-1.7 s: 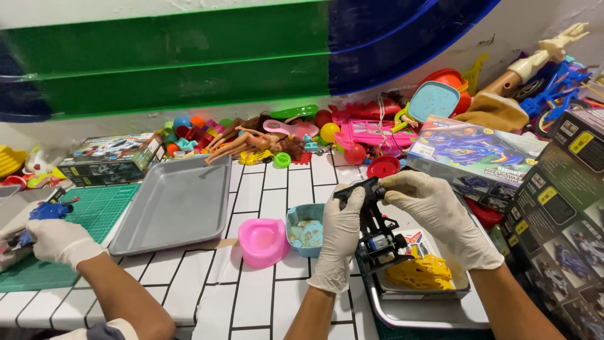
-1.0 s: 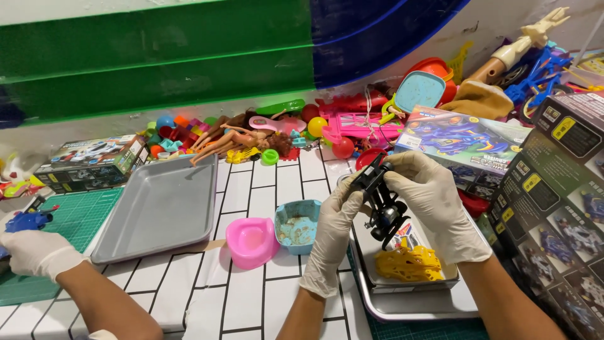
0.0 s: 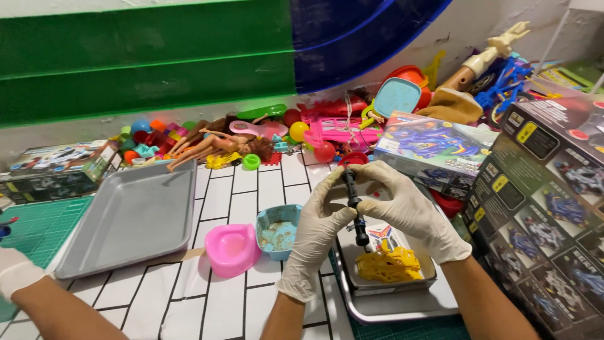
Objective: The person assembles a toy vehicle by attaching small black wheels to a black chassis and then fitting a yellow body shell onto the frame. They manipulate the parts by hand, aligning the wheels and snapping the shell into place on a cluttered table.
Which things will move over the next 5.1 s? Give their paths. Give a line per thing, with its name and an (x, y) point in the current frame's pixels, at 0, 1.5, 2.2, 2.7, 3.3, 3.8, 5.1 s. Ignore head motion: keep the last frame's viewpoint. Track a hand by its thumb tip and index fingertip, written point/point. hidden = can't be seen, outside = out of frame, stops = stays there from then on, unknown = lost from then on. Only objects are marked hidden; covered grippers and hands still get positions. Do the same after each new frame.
black toy car chassis: (356, 206) (346, 199) (314, 191) (345, 211) (348, 207) (346, 203) (342, 201)
small black wheel: hidden hidden hidden (350, 188) (342, 193) hidden (357, 177)
left hand: (360, 207)/(342, 165) (356, 202)/(351, 185) (308, 202)/(299, 185) (350, 218)/(350, 193) (345, 213)/(342, 189) (335, 194)/(338, 181) (344, 194)/(331, 176)
right hand: (349, 208)/(349, 174) (351, 186)/(363, 156) (350, 232)/(349, 223) (354, 193)/(349, 186) (352, 195)/(347, 195) (350, 192)/(348, 191) (350, 194)/(358, 190)

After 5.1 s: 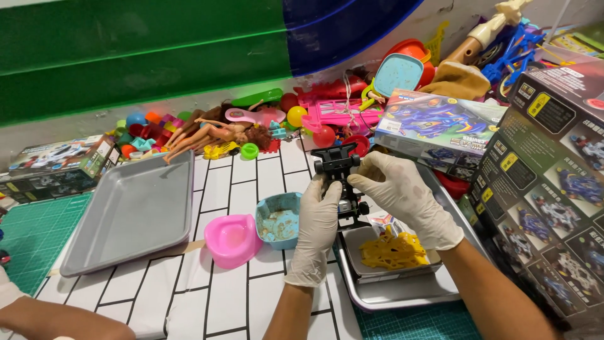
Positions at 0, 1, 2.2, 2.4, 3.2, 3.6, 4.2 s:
black toy car chassis: (342, 187) (346, 190) (307, 176) (305, 176) (321, 175) (336, 179) (344, 183)
yellow car body shell: (393, 250) (393, 250) (393, 250) (380, 250) (347, 164) (353, 167) (351, 169)
small black wheel: (356, 161) (362, 162) (306, 148) (305, 147) (324, 149) hidden hidden
left hand: (343, 180)/(329, 162) (336, 181)/(334, 168) (302, 180)/(290, 171) (300, 178)/(288, 171) (318, 167)/(307, 150) (339, 175)/(332, 155) (350, 179)/(336, 155)
right hand: (349, 179)/(358, 175) (352, 179)/(358, 165) (371, 226)/(366, 215) (383, 267)/(371, 239) (342, 176)/(342, 141) (349, 175)/(347, 146) (345, 177)/(348, 148)

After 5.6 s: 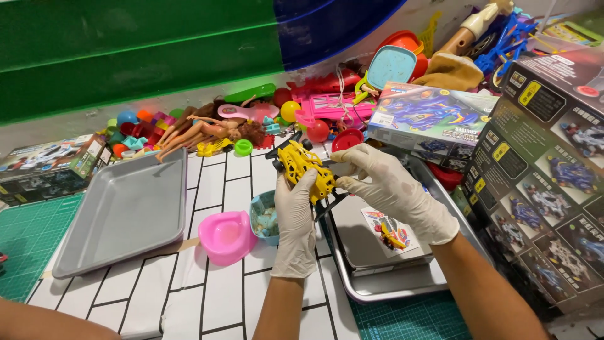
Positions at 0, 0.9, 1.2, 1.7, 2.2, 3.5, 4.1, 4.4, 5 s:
black toy car chassis: (307, 179) (310, 178) (310, 177) (294, 173) (298, 171) (308, 169) (316, 169) stops
yellow car body shell: (306, 169) (309, 169) (309, 167) (292, 167) (296, 165) (310, 163) (318, 163) stops
small yellow rear wing: (392, 238) (392, 238) (392, 238) (392, 238) (392, 238) (342, 191) (347, 189) stops
left hand: (316, 168)/(290, 158) (323, 168)/(305, 159) (324, 168)/(306, 158) (311, 167)/(287, 161) (317, 169)/(292, 162) (332, 168)/(305, 156) (342, 170)/(314, 153) (343, 174)/(316, 155) (343, 173)/(312, 152)
right hand: (335, 183)/(334, 160) (331, 195)/(328, 165) (326, 193)/(328, 166) (354, 184)/(348, 177) (354, 198)/(357, 195) (349, 188)/(347, 180) (350, 192)/(348, 183) (353, 190)/(349, 181) (355, 185)/(352, 176)

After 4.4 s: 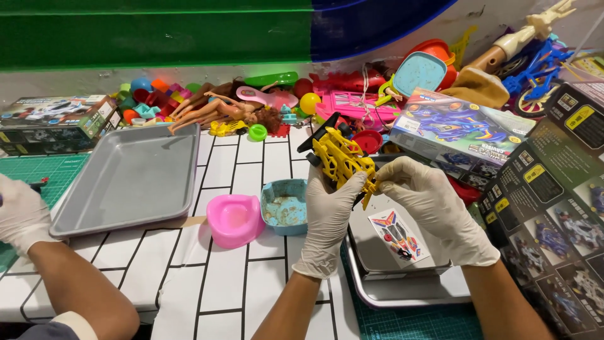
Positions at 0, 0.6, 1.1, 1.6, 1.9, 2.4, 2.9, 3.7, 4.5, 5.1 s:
black toy car chassis: (340, 162) (339, 160) (337, 163) (337, 162) (334, 162) (333, 162) (341, 165) (313, 162) (319, 163) (327, 166)
yellow car body shell: (343, 159) (343, 157) (341, 160) (341, 159) (340, 160) (337, 158) (346, 161) (315, 156) (320, 156) (328, 158)
small yellow rear wing: (369, 189) (370, 188) (368, 191) (370, 188) (368, 188) (367, 186) (375, 187) (340, 172) (343, 172) (361, 168)
small black body clip: (404, 254) (404, 254) (404, 254) (404, 254) (404, 254) (404, 254) (404, 254) hidden (363, 175) (365, 175)
left hand: (367, 171)/(340, 149) (368, 170)/(338, 145) (363, 173)/(332, 152) (365, 171)/(330, 148) (365, 171)/(329, 150) (365, 169)/(329, 148) (368, 172)/(337, 151) (322, 156)/(313, 148) (331, 156)/(313, 151) (349, 154)/(322, 149)
right hand: (373, 189)/(371, 180) (376, 185)/(374, 176) (365, 193)/(369, 181) (366, 191)/(373, 178) (361, 192)/(369, 179) (369, 185)/(384, 163) (355, 193)/(365, 164) (395, 240)/(404, 245) (365, 185)/(367, 173) (367, 180)/(370, 168)

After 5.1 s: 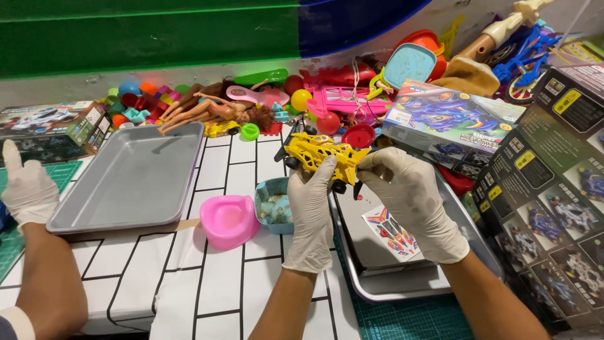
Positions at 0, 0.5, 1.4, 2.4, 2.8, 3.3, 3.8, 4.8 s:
small yellow rear wing: (353, 164) (355, 165) (356, 166) (351, 166) (345, 168) (338, 180) (344, 181) (338, 185)
left hand: (341, 151)/(314, 147) (329, 150)/(309, 154) (330, 154)/(313, 148) (330, 151)/(302, 148) (327, 153)/(302, 150) (325, 159)/(305, 149) (339, 165)/(319, 152) (327, 161)/(306, 148)
right hand: (360, 176)/(362, 165) (362, 173)/(360, 164) (360, 166)/(365, 162) (354, 179)/(359, 170) (349, 185)/(356, 171) (382, 162)/(384, 155) (351, 182)/(356, 155) (359, 201)/(358, 195)

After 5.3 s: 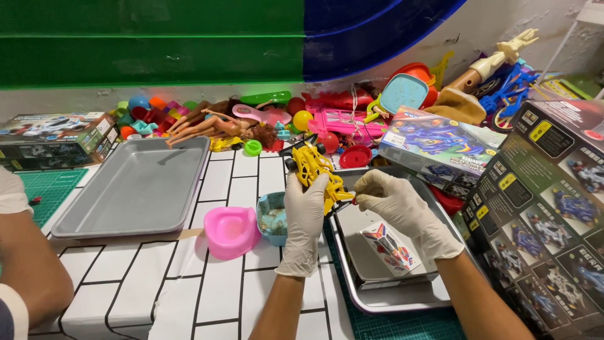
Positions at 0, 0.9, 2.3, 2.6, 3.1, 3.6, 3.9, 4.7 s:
small yellow rear wing: (338, 197) (336, 195) (340, 177) (339, 176) (344, 175) (346, 176) (346, 175) (340, 175)
small red roller: (355, 200) (353, 199) (351, 172) hidden hidden hidden hidden (353, 168)
right hand: (358, 203)/(355, 191) (358, 196)/(349, 189) (369, 185)/(362, 178) (351, 206)/(345, 193) (346, 205)/(344, 196) (348, 205)/(345, 196) (348, 207)/(344, 197) (369, 198)/(365, 192)

